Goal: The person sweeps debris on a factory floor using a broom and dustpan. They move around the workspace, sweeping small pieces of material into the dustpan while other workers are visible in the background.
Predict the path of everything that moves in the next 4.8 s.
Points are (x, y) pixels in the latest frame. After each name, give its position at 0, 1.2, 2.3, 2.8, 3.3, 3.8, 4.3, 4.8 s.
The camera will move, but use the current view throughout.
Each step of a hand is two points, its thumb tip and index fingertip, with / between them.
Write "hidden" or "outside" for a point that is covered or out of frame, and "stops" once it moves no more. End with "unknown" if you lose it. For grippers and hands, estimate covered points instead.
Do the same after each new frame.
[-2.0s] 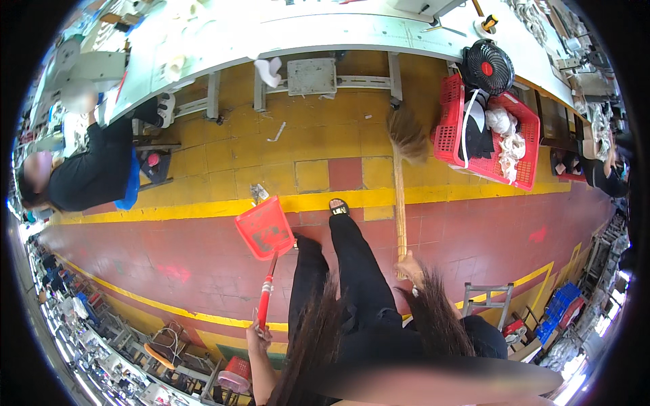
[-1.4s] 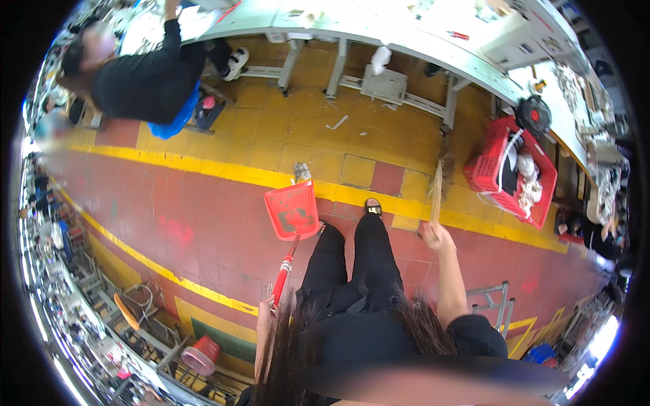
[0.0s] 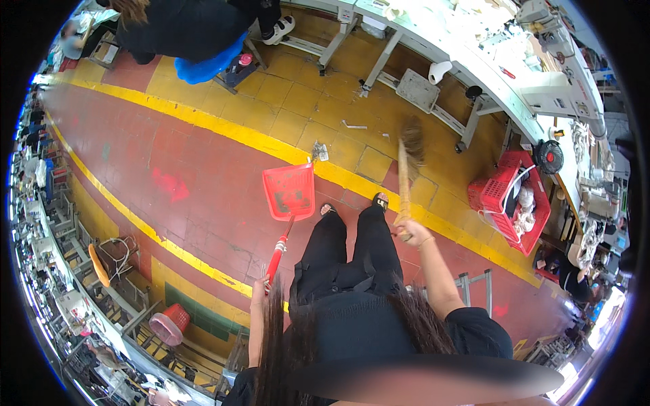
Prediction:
straw broom: (404, 173) (359, 99) (370, 126) (292, 73) (292, 127) (344, 133) (332, 159) (319, 182)
red long-handled dustpan: (290, 203) (290, 219) (263, 210) (241, 241) (241, 249) (237, 209) (234, 204) (200, 218)
white strip scrap: (353, 126) (353, 126) (353, 126) (353, 126) (353, 126) (353, 126) (292, 136) (261, 139)
left hand: (267, 274)/(268, 279) (295, 293)/(298, 297) (258, 276)/(260, 280) (247, 303)/(250, 308) (242, 299)/(243, 302) (228, 271)/(231, 276) (226, 261)/(227, 265) (203, 275)/(206, 279)
right hand: (398, 225)/(402, 224) (375, 149)/(378, 145) (427, 176)/(427, 168) (346, 110)/(347, 104) (351, 178)/(351, 175) (357, 191)/(359, 188) (391, 237)/(394, 229) (311, 220)/(318, 221)

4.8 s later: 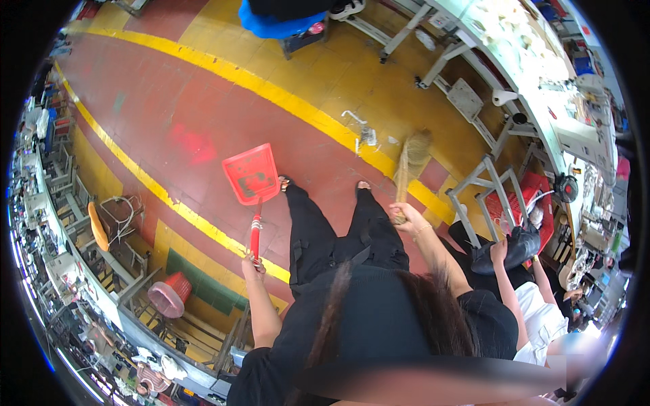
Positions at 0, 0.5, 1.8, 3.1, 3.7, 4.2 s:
straw broom: (404, 171) (238, 122) (154, 80) (119, 50) (114, 24) (150, 5)
red long-handled dustpan: (254, 185) (220, 211) (149, 179) (106, 86) (99, 75) (103, 67)
clump of white and grey scraps: (367, 135) (367, 135) (367, 135) (367, 135) (102, 21) (141, 26)
left hand: (250, 250)/(252, 255) (222, 271)/(224, 271) (153, 227)/(155, 227) (92, 123)/(92, 125) (87, 102)/(87, 102) (82, 97)/(82, 99)
right hand: (391, 205)/(397, 207) (232, 160)/(233, 160) (149, 95)/(149, 95) (110, 64)/(111, 64) (112, 40)/(116, 38) (142, 20)/(141, 20)

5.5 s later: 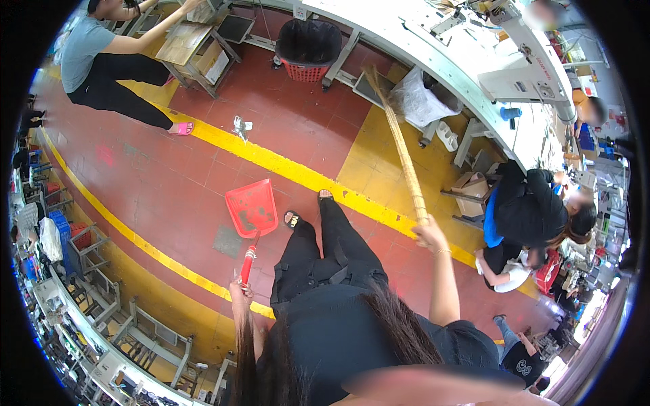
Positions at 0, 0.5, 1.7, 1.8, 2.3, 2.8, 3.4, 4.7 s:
straw broom: (399, 140) (426, 139) (406, 219) (398, 214) (323, 167) (365, 265) (242, 177) (302, 141)
red long-handled dustpan: (253, 218) (259, 202) (262, 197) (261, 196) (241, 206) (217, 226) (210, 235) (169, 188)
small clear plastic scrap: hidden (360, 103) (281, 151) (281, 151) (281, 151) (281, 151) (281, 151) hidden
left hand: (238, 275)/(242, 281) (250, 260)/(254, 263) (221, 266)/(228, 273) (221, 268)/(227, 274) (206, 266)/(211, 272) (198, 270)/(202, 275) (204, 297)/(208, 301) (161, 254)/(164, 256)
right hand: (416, 228)/(422, 217) (466, 225)/(467, 215) (384, 221)/(388, 225) (368, 216)/(372, 220) (322, 220)/(323, 217) (340, 292)/(344, 293) (201, 195)/(203, 196) (292, 112)/(297, 115)

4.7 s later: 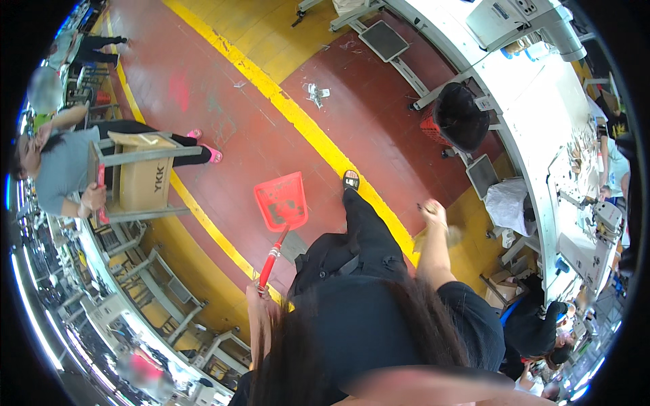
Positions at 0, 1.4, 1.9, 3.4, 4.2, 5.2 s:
straw broom: (431, 231) (330, 58) (320, 64) (229, 59) outside outside
red long-handled dustpan: (282, 211) (243, 136) (231, 141) (264, 164) (245, 97) (191, 50)
left hand: (256, 278)/(260, 282) (209, 202)/(212, 205) (209, 188)/(210, 194) (286, 190)/(286, 189) (267, 123)/(272, 116) (164, 82)/(165, 82)
right hand: (433, 200)/(437, 205) (317, 91)/(320, 90) (362, 131)/(367, 125) (265, 20)/(268, 21) outside outside

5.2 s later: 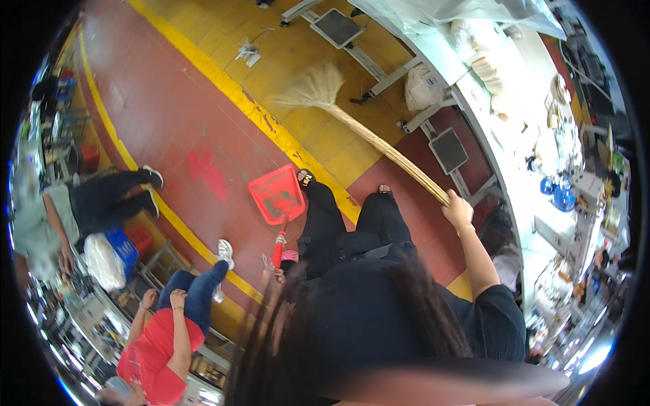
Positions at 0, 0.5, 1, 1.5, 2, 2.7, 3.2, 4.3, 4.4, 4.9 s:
straw broom: (364, 133) (389, 139) (402, 147) (402, 179) (410, 186) (279, 127) (252, 81) (188, 13) (197, 1) (201, 32)
red long-handled dustpan: (279, 203) (265, 178) (276, 178) (282, 170) (270, 147) (201, 156) (171, 165) (140, 77) stops
left hand: (270, 263)/(275, 266) (244, 238)/(245, 246) (239, 221)/(239, 227) (234, 206)/(233, 212) (219, 173)/(221, 178) (165, 200)/(165, 205) (152, 202)/(153, 208) (110, 115)/(109, 119) (110, 113)/(109, 116) (103, 120)/(103, 123)
right hand: (447, 205)/(449, 196) (375, 193)/(378, 194) (383, 211)/(384, 213) (393, 254)/(392, 249) (386, 225)/(386, 230) (243, 164)/(246, 167) (249, 165)/(251, 166) (169, 53)/(172, 53) (179, 43)/(182, 44) (196, 70)/(201, 72)

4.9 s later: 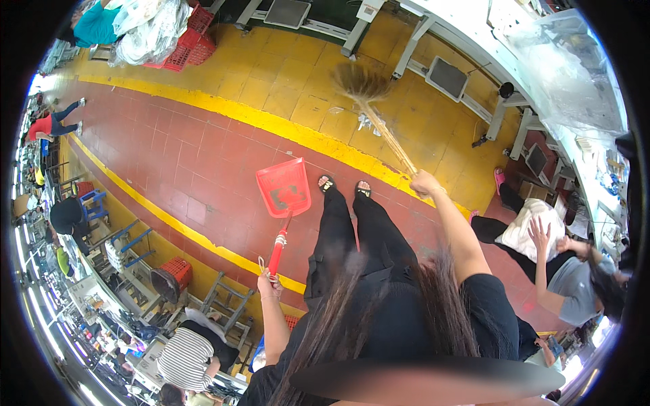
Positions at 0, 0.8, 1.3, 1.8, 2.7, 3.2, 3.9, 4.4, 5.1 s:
straw broom: (381, 127) (434, 189) (267, 146) (199, 123) (220, 153) (137, 131) (135, 126) (139, 118) (141, 109)
red long-handled dustpan: (284, 197) (255, 214) (235, 222) (208, 232) (175, 221) (155, 226) (129, 195) (123, 187) (117, 161)
clump of white and grey scraps: (368, 123) (368, 123) (284, 111) (191, 111) (160, 117) (148, 122) (141, 122) hidden hidden
left hand: (266, 267)/(270, 271) (256, 273)/(260, 275) (234, 278)/(236, 281) (217, 279)/(218, 280) (181, 267)/(182, 268) (165, 261)/(166, 261) (135, 227)/(135, 228) (126, 212)/(125, 213) (114, 181)/(113, 182)
right hand: (416, 184)/(418, 183) (425, 194)/(429, 196) (254, 185)/(257, 186) (236, 153)/(238, 152) (209, 150)/(210, 150) (137, 142)/(136, 142) (142, 136)/(143, 137) (145, 130)/(147, 132) (145, 125)/(146, 125)

